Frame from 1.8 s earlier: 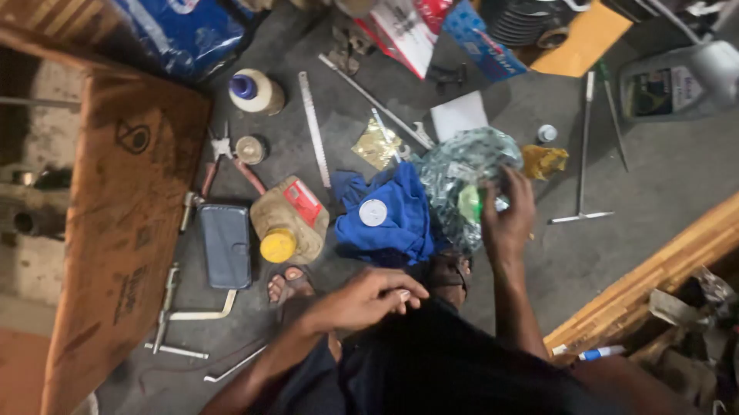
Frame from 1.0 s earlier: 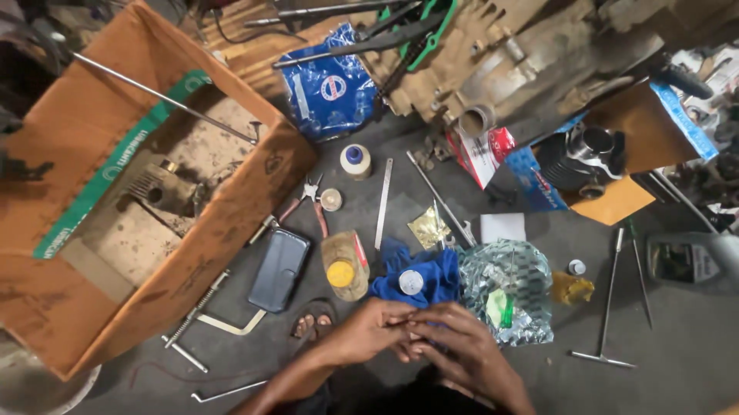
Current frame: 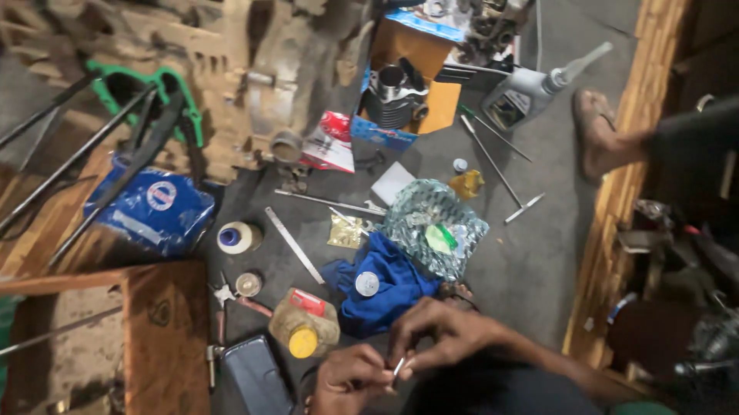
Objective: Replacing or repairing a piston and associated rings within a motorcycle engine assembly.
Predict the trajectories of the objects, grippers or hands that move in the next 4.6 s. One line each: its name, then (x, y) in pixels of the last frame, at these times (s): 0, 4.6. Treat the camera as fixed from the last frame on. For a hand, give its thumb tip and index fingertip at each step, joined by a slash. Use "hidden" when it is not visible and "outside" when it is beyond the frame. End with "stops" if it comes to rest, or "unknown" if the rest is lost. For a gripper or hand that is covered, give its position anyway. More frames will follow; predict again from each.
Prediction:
right hand: (406, 371)/(397, 361) outside

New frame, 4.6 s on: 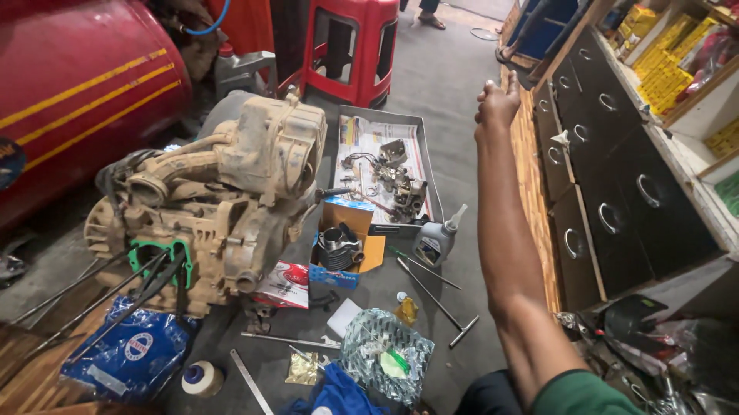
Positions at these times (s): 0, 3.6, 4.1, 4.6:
grey oil bottle with spout: (434, 242) (442, 258) (437, 262) (441, 256)
right hand: (488, 84)/(512, 72) (454, 269)/(470, 242) (442, 263)/(455, 253) (446, 261)/(457, 253)

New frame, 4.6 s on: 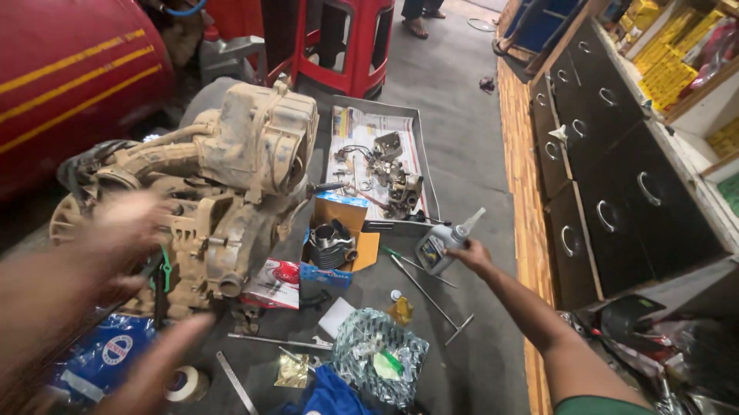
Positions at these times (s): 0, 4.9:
right hand: (445, 251)/(456, 243) (461, 269)/(476, 267)

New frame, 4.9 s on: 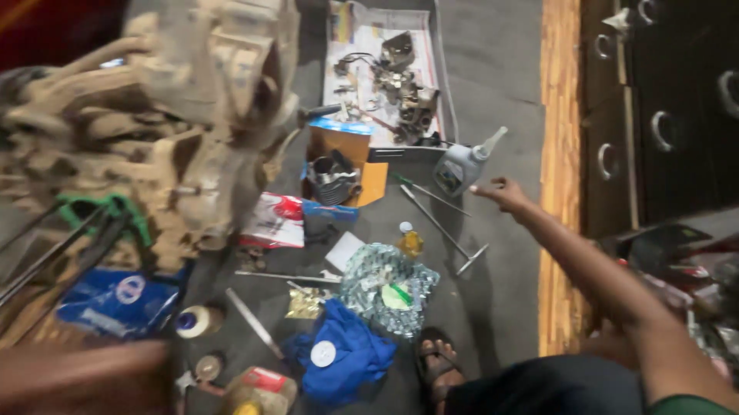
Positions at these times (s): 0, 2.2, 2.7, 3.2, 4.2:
right hand: (472, 195)/(489, 190) (447, 305)/(436, 308) unknown

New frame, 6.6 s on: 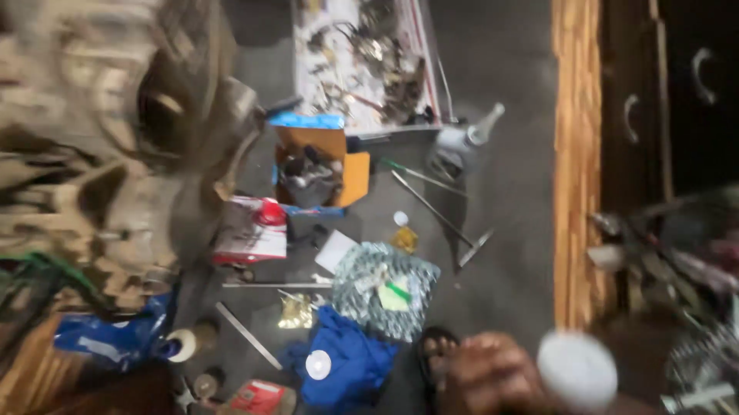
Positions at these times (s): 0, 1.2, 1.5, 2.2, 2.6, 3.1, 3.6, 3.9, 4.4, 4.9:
grey oil bottle with spout: (455, 150) (455, 150) (455, 150) (455, 150) (455, 150) (455, 150) (455, 150) (436, 210) (434, 215) (434, 220)
small white plastic cup: (577, 369) (544, 405) (541, 398) (447, 333) (423, 341) (411, 334) (378, 301) (385, 291) (394, 299) (396, 300)
left hand: (471, 399)/(478, 353) (414, 321)/(426, 321) (431, 330)/(441, 331) (438, 332)/(439, 318) (411, 326)/(426, 311) (410, 328)/(415, 318) (371, 295)/(379, 290) (376, 290)/(376, 270) (380, 289)/(389, 272) (382, 291)/(390, 274)
right hand: (409, 271)/(395, 268) (531, 399)/(562, 379) (528, 399)/(549, 380) (451, 327)/(449, 315) (418, 333)/(430, 321) (414, 329)/(417, 316) (457, 194)/(490, 167) (462, 212)/(468, 187) (481, 212)/(469, 199) (483, 202)/(477, 195)

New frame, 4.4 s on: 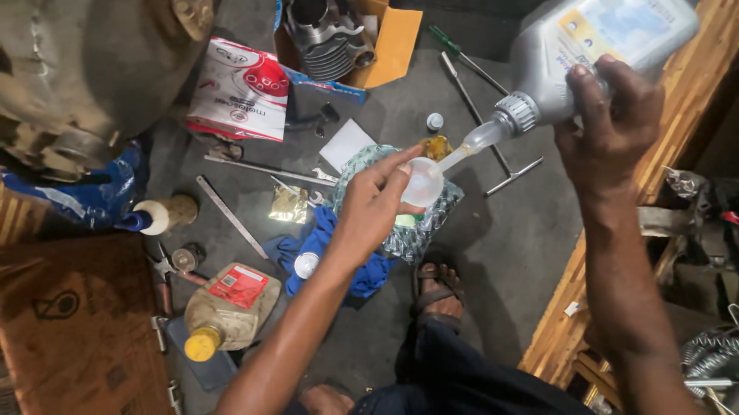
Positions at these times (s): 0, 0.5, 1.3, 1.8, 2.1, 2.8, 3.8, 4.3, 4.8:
grey oil bottle with spout: (595, 48) (613, 50) (641, 54) (628, 55) (529, 124) (560, 5) (542, 7) stops
small white plastic cup: (420, 182) (424, 184) (429, 180) (427, 171) (429, 159) (442, 74) (417, 93) stops
left hand: (406, 166)/(422, 148) (410, 169)/(424, 150) (417, 164)/(433, 146) (412, 158)/(429, 138) (414, 143)/(431, 123) (435, 61)/(439, 50) (451, 161)/(456, 156) outside outside
right hand: (575, 96)/(577, 69) (597, 78)/(603, 62) (645, 77)/(664, 60) (605, 92)/(629, 67) (519, 150)/(552, 114) (550, 27)/outside (519, 158)/(519, 131) (474, 188)/(471, 171) (561, 305)/(531, 323)

